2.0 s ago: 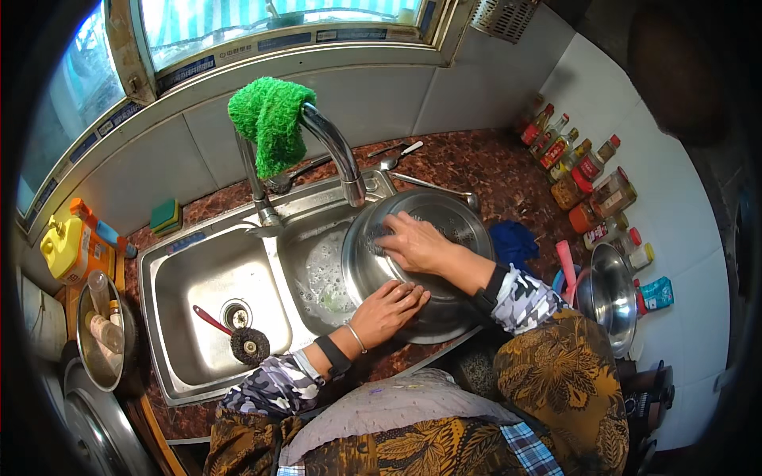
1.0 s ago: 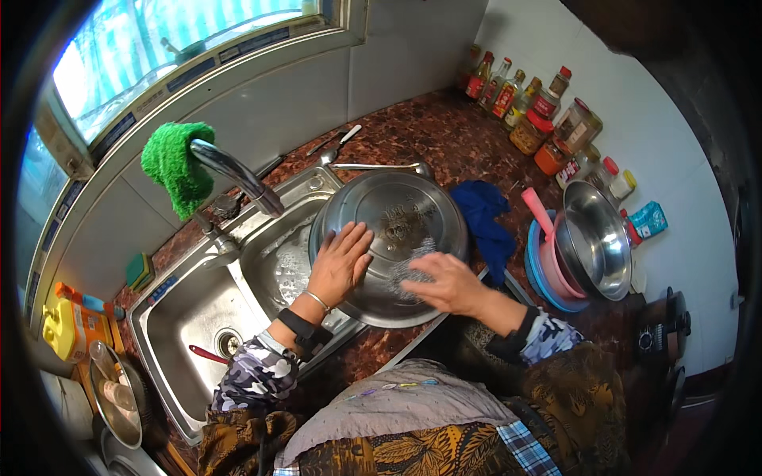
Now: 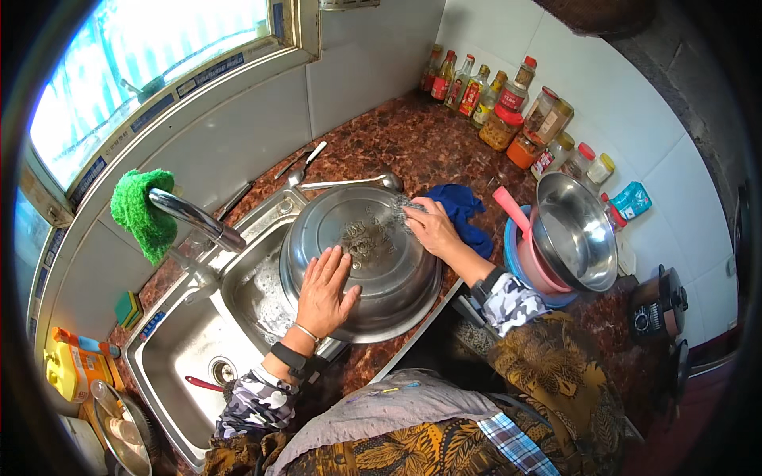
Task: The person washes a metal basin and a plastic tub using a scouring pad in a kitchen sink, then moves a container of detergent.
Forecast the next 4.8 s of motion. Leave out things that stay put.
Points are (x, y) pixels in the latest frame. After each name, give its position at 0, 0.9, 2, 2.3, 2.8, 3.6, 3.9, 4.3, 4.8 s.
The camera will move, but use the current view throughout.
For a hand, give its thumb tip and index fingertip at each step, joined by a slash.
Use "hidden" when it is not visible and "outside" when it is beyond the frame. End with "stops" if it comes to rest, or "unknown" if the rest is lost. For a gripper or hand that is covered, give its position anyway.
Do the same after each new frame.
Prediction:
large steel basin: (361, 262) (332, 267) (328, 263) (324, 265) (317, 268) (334, 260) (336, 261) (340, 227) (381, 217)
steel wool scouring pad: (402, 213) (368, 220) (333, 201) (353, 208) (291, 210) (412, 250) (433, 210) stops
left hand: (356, 289)/(347, 255) (324, 285)/(315, 251) (319, 284)/(314, 249) unknown
right hand: (407, 225)/(404, 212) (375, 231)/(367, 217) (354, 221)/(344, 210) (358, 222)/(349, 210) (299, 219)/(289, 206) (417, 257)/(420, 238) (412, 219)/(409, 222) (413, 229)/(402, 236) (481, 257)/(470, 252)

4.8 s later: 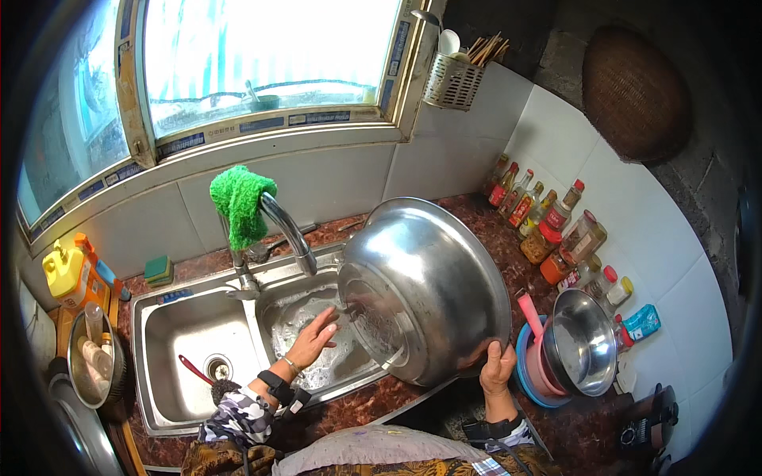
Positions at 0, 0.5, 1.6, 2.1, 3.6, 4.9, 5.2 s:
large steel basin: (424, 292) (457, 295) (356, 354) (334, 336) (306, 298) (294, 314) (288, 320)
left hand: (333, 326)/(333, 307) (341, 339)/(349, 322) (273, 360)/(288, 359) (297, 365)/(291, 367) (269, 354)/(259, 338) (253, 314)/(232, 268) (221, 298)/(206, 264)
right hand: (495, 344)/(486, 340) (545, 327)/(529, 323) (401, 350)/(406, 347) (335, 336)/(340, 330) (363, 353)/(347, 337) (340, 329)/(347, 323) (352, 315)/(358, 311)

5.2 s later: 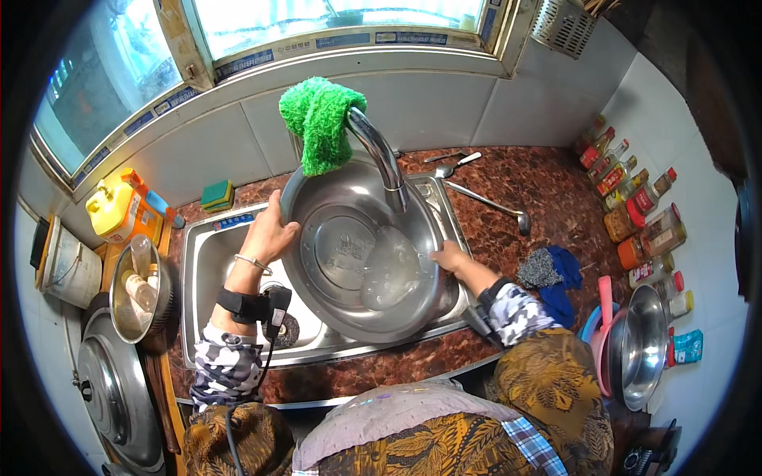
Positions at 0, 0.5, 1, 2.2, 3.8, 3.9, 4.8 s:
large steel basin: (362, 252) (443, 260) (421, 230) (483, 274) (260, 290) (261, 289) (266, 286)
left hand: (290, 224)/(276, 186) (363, 280)/(364, 281) (363, 270)/(357, 258) (327, 326)/(324, 309) (198, 297)/(193, 294) (200, 297)/(194, 293) (210, 313)/(196, 297)
right hand: (429, 255)/(435, 252) (512, 204)/(516, 198) (479, 194)/(481, 174) (569, 302)/(572, 295) (316, 250)/(318, 228) (319, 250)/(320, 229) (390, 249)/(386, 242)

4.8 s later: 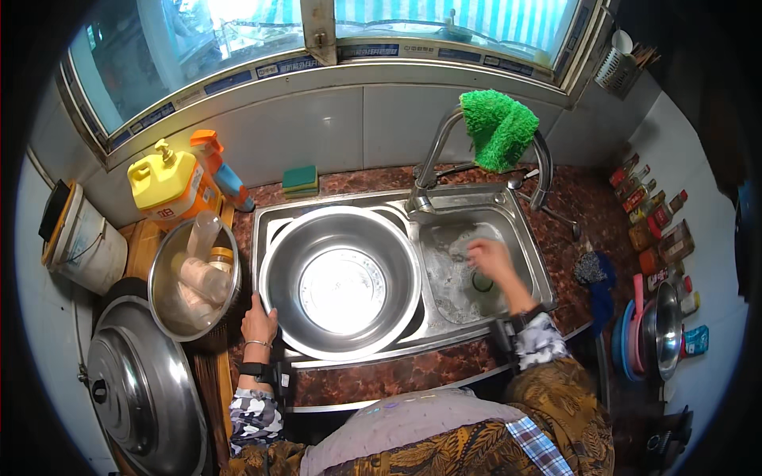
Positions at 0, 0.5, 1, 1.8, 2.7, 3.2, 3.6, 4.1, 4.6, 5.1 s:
large steel basin: (341, 283) (340, 281) (340, 282) (326, 277) (352, 274) (359, 268) (360, 275) (351, 280) stops
steel wool scouring pad: (588, 268) (588, 268) (588, 268) (588, 268) (574, 255) (569, 265) (570, 269) (570, 269) (570, 269) (552, 259)
smaller shiny steel bowl: (664, 331) (664, 331) (664, 331) (664, 331) (664, 331) (664, 331) (668, 330) (668, 269) (506, 243) (464, 246)
curved chrome faucet spout: (498, 117) (497, 121) (472, 132) (391, 102) stops
left hand: (273, 312)/(254, 294) (281, 316)/(262, 294) (282, 318)/(264, 296) (262, 310)/(249, 290) (386, 316)/(382, 296) (396, 305)/(388, 289) (411, 299)/(409, 281) (511, 318)/(504, 292) (462, 297)/(460, 290) (426, 285)/(405, 258)
right hand: (474, 247)/(469, 241) (540, 180)/(534, 194) (457, 200)/(465, 216) (399, 248)/(411, 207) (566, 268)/(567, 261) (564, 283)/(564, 270) (647, 330)/(658, 322) (640, 324)/(644, 325) (526, 314)/(523, 304) (553, 272)/(553, 249)

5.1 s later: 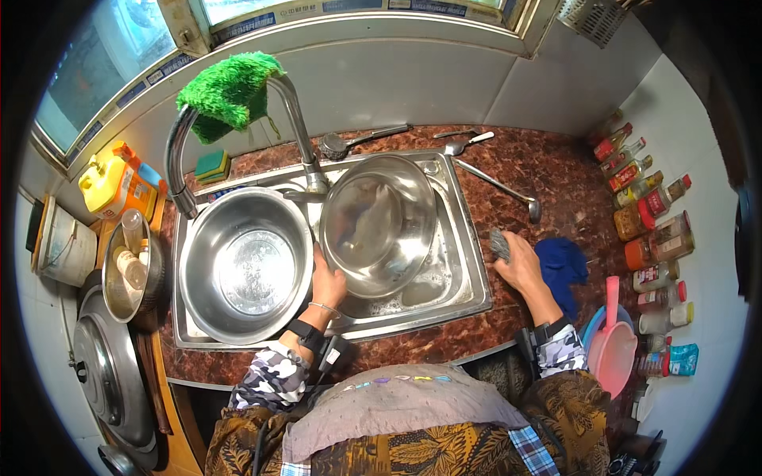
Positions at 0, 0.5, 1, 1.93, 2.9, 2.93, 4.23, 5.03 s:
steel wool scouring pad: (499, 245) (376, 282) (420, 251) hidden hidden hidden hidden hidden
smaller shiny steel bowl: (377, 225) (384, 228) (389, 233) (386, 246) (383, 245) (382, 246) (382, 245) (393, 229)
left hand: (335, 267)/(314, 237) (343, 278)/(325, 252) (347, 277)/(333, 256) (354, 283)/(346, 269) (355, 282)/(350, 270) (354, 283)/(350, 270) (347, 281)/(348, 272) (328, 257)/(328, 220)
right hand: (499, 261)/(501, 233) (384, 291)/(381, 277) (427, 266)/(415, 258) (418, 291)/(412, 283) (407, 266)/(407, 259) (401, 278)/(400, 271) (367, 214)/(359, 207) (442, 286)/(427, 280)

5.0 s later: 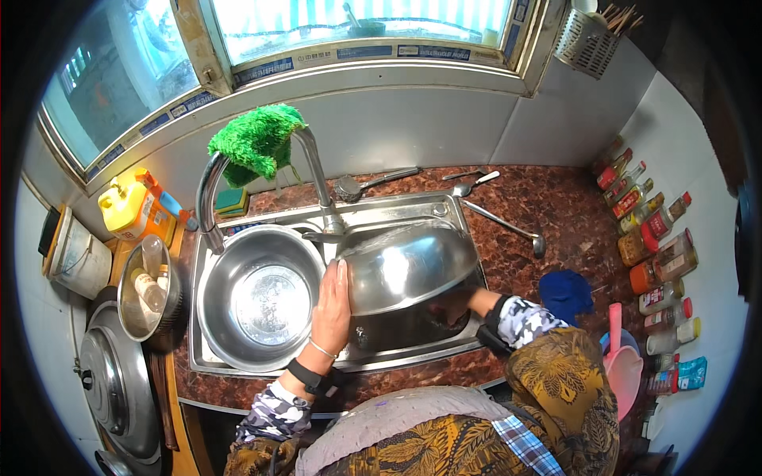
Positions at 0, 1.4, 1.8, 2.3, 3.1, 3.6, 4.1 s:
steel wool scouring pad: hidden hidden hidden (389, 286) (384, 239) (380, 244) (381, 244)
smaller shiny steel bowl: (402, 269) (382, 289) (382, 287) (391, 278) (392, 281) (392, 279) (390, 286)
left hand: (342, 295)/(342, 262) (333, 285)/(328, 256) (364, 292)/(371, 290) (360, 269)/(376, 264) (432, 321)/(432, 304) (430, 327)/(427, 318) (421, 335)/(430, 320)
right hand: (450, 322)/(435, 316) (435, 281)/(428, 273) (438, 303)/(436, 297) (400, 307)/(389, 289) (392, 243)/(383, 230) (392, 260)/(383, 245) (391, 260)/(382, 243)

